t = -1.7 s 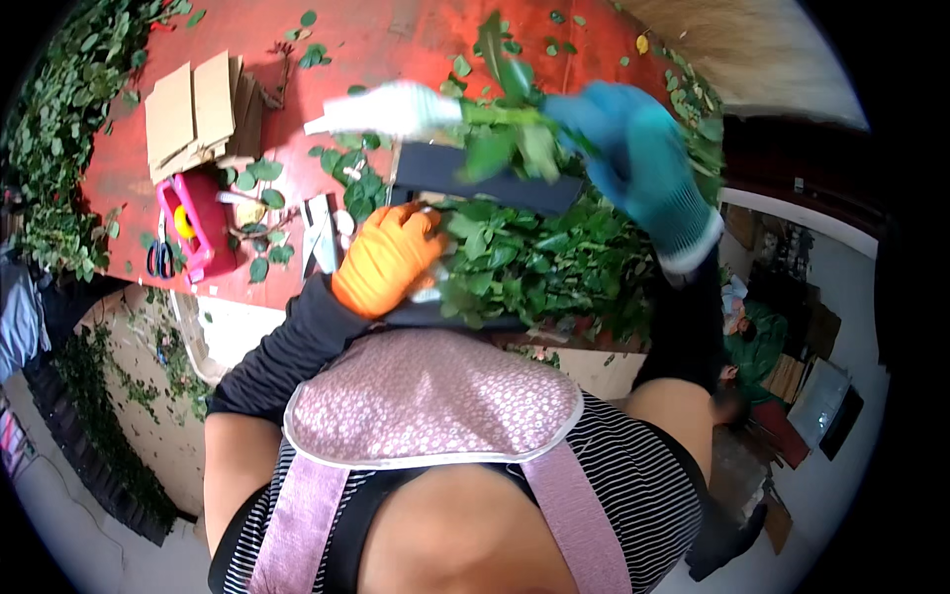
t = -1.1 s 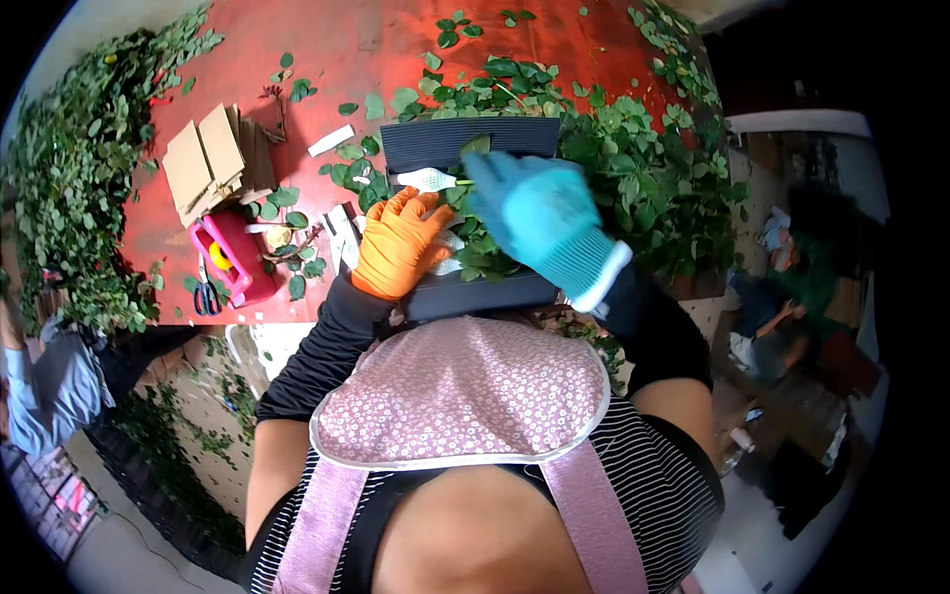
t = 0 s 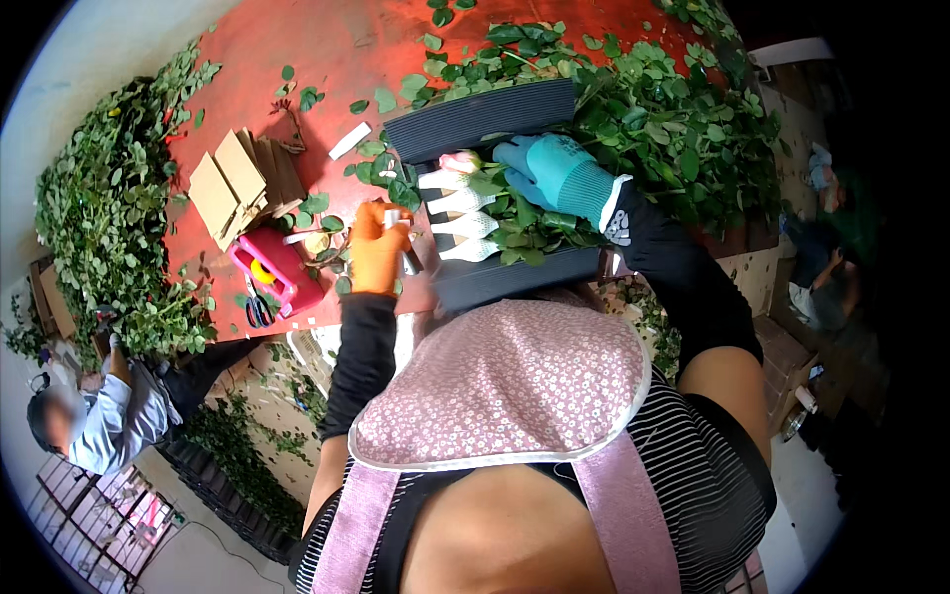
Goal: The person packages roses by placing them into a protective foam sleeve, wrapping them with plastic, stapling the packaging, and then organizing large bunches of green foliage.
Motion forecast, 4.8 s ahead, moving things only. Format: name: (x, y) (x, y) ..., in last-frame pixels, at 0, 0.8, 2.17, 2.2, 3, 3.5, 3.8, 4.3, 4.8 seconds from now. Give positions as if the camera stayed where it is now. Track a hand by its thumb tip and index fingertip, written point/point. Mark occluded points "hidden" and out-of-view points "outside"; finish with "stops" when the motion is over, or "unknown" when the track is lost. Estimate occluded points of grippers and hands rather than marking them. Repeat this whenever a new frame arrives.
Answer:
white mesh bud sleeve: (471, 251) (471, 251) (402, 245) (385, 257) hidden hidden hidden hidden hidden
left hand: (404, 226)/(397, 213) (443, 215)/(430, 212) (387, 271)/(376, 266) (369, 278)/(358, 275) (464, 268)/(486, 241) (459, 267)/(480, 246) (480, 249)/(474, 215) (476, 221)/(470, 195) (481, 236)/(481, 210)
right hand: (512, 175)/(508, 159) (509, 199)/(506, 183) (517, 241)/(525, 233) (518, 241)/(525, 234) (509, 241)/(518, 232) (505, 225)/(511, 215) (502, 223)/(510, 215) (506, 192)/(484, 166) (506, 177)/(506, 168)

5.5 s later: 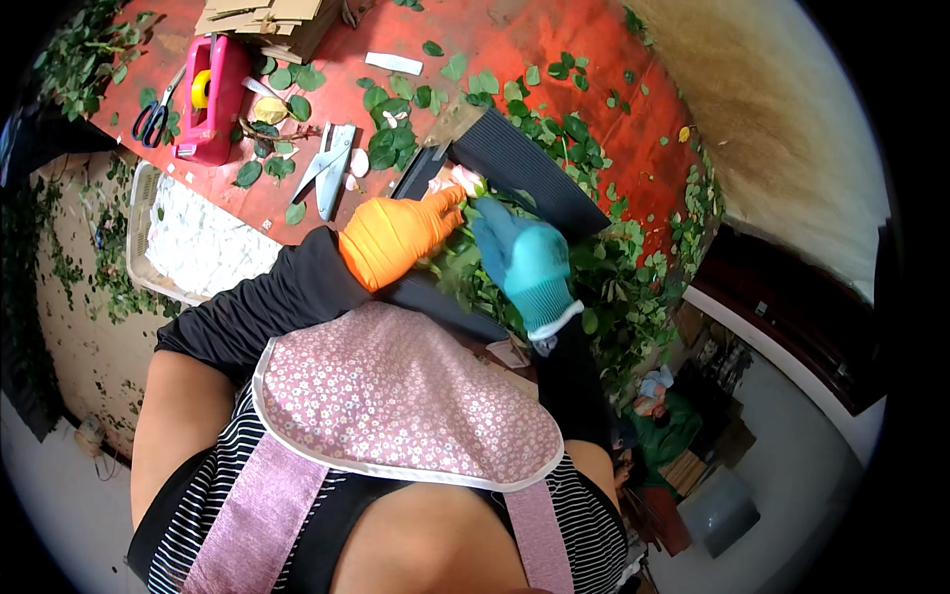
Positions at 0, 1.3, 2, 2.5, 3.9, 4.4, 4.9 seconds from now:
brown cardboard piece: outside outside outside outside (445, 209) (449, 190) (464, 181)
left hand: (429, 241)/(457, 213) (407, 195)/(429, 160) (334, 8)/outside outside (416, 236)/(440, 192) (410, 213)/(429, 176) (449, 202)/(442, 191)
right hand: (484, 229)/(487, 206) (480, 224)/(493, 189) (452, 243)/(459, 207) (446, 241)/(455, 205) (447, 315)/(479, 261) (444, 291)/(456, 282) (470, 256)/(479, 249)

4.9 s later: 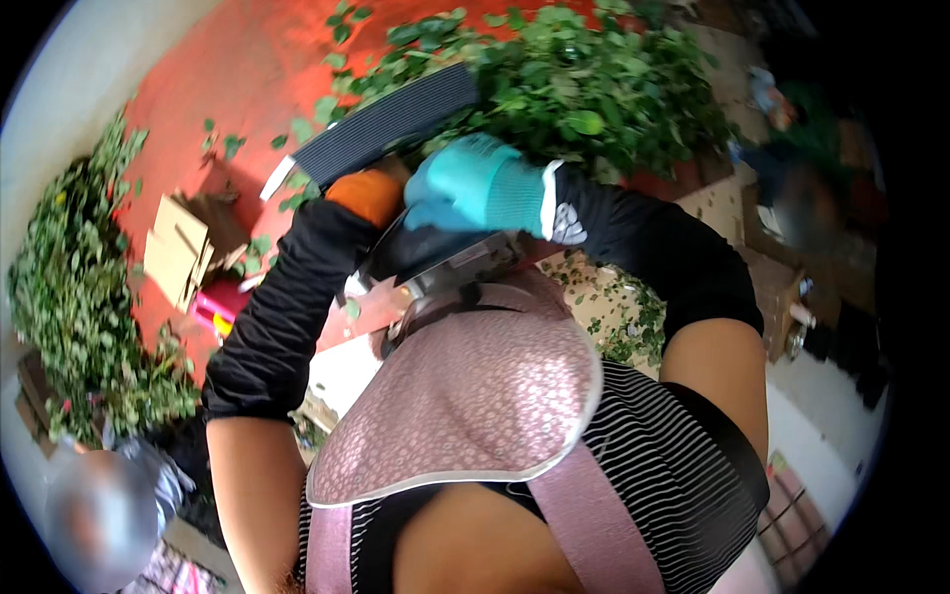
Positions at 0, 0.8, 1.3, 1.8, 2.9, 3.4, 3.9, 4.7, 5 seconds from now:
brown cardboard piece: (393, 171) (372, 175) (372, 175) (372, 175) (372, 175) (372, 175) (372, 175) hidden hidden
black corrugated wrapper with clear film: (416, 186) (423, 188) (429, 185) (405, 175) (422, 167) (430, 166) (435, 173) (414, 175) (417, 180)
left hand: (402, 195)/(395, 193) (435, 254)/(420, 220) (435, 250)/(423, 211) (418, 247)/(406, 212) (431, 245)/(384, 181) (436, 237)/(385, 170) (418, 191)/(384, 168) (370, 219)/(370, 216) (353, 223)/(371, 224)
right hand: (421, 223)/(429, 206) (418, 186)/(425, 171) (559, 222)/(518, 242) (543, 232)/(511, 228) (356, 125)/(341, 79) (383, 167)/(381, 135) (380, 185)/(393, 158) (437, 198)/(430, 199) (435, 203)/(433, 199)

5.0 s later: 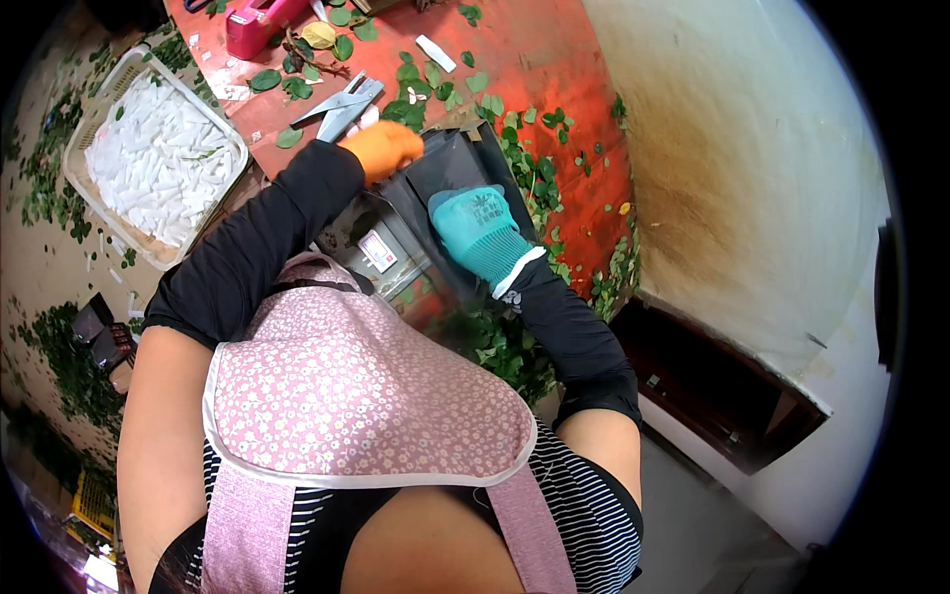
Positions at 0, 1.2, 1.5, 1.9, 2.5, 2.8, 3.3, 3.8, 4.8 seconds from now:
black corrugated wrapper with clear film: (463, 200) (468, 207) (459, 212) (451, 211) (452, 211) (451, 207) (453, 208) (455, 210) (461, 242)
silver plier stapler: (343, 105) (343, 105) (343, 105) (343, 105) (338, 109) (362, 134) (381, 133) (371, 149) (281, 208)
left hand: (425, 143)/(413, 158) (420, 170)/(389, 171) (415, 166)/(395, 166) (398, 150)/(392, 157) (303, 135)/(332, 124) (323, 162)/(352, 147) (336, 124)/(382, 137) (337, 137)/(363, 142) (264, 194)/(293, 172)
right hand: (448, 220)/(449, 218) (400, 236)/(445, 185) (387, 219)/(431, 176) (386, 216)/(422, 173) (397, 228)/(398, 178) (372, 192)/(414, 171) (375, 203)/(400, 178) (376, 206)/(402, 180) (514, 294)/(517, 278)

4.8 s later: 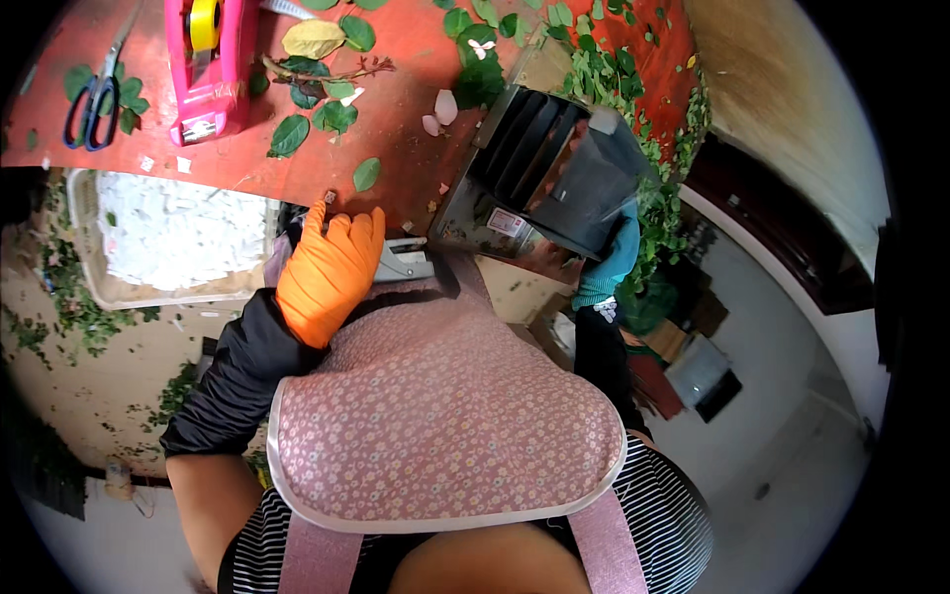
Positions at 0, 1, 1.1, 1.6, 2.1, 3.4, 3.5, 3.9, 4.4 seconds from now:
black corrugated wrapper with clear film: (564, 171) (562, 161) (560, 160) (562, 156) (563, 147) (533, 178) (530, 173) (583, 186) (578, 186)
silver plier stapler: (389, 260) (470, 206) (469, 206) (475, 198) (476, 169) (477, 65) (481, 65) (646, 188) (625, 181)
left hand: (358, 251)/(374, 210) (448, 171)/(468, 144) (434, 173)/(461, 143) (424, 152)/(461, 125) (442, 124)/(444, 115) (452, 81)/(436, 111) (449, 81)/(437, 113) (579, 186)/(580, 167) (570, 171)/(570, 158)
right hand: (633, 226)/(629, 200) (631, 211)/(627, 185) (631, 215)/(629, 192) (632, 217)/(632, 192) (640, 201)/(629, 177) (606, 223)/(605, 203) (607, 225)/(608, 205) (623, 221)/(630, 204) (632, 216)/(635, 210)

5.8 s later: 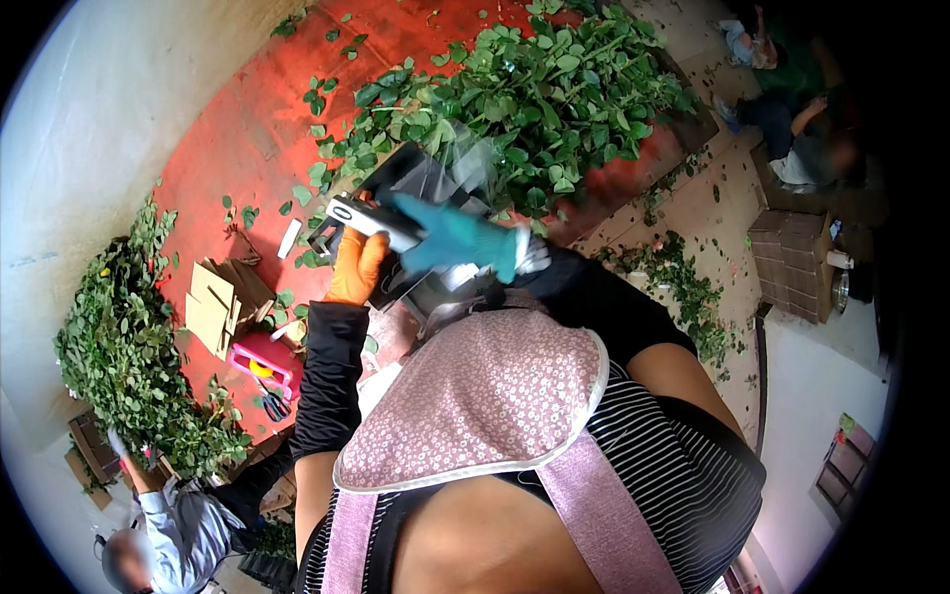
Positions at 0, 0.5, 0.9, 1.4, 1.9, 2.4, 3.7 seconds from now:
silver plier stapler: (374, 223) (524, 193) (503, 203) (501, 197) (496, 212) (496, 208) (498, 178)
left hand: (391, 242)/(373, 200) (435, 255)/(390, 181) (429, 259)/(406, 193) (428, 257)/(412, 195) (428, 250)/(412, 193) (437, 264)/(431, 208) (434, 254)/(444, 215)
right hand: (408, 260)/(390, 195) (534, 219)/(498, 194) (510, 228)/(482, 199) (505, 226)/(480, 192) (505, 240)/(481, 217) (502, 238)/(480, 213) (523, 199)/(516, 185)

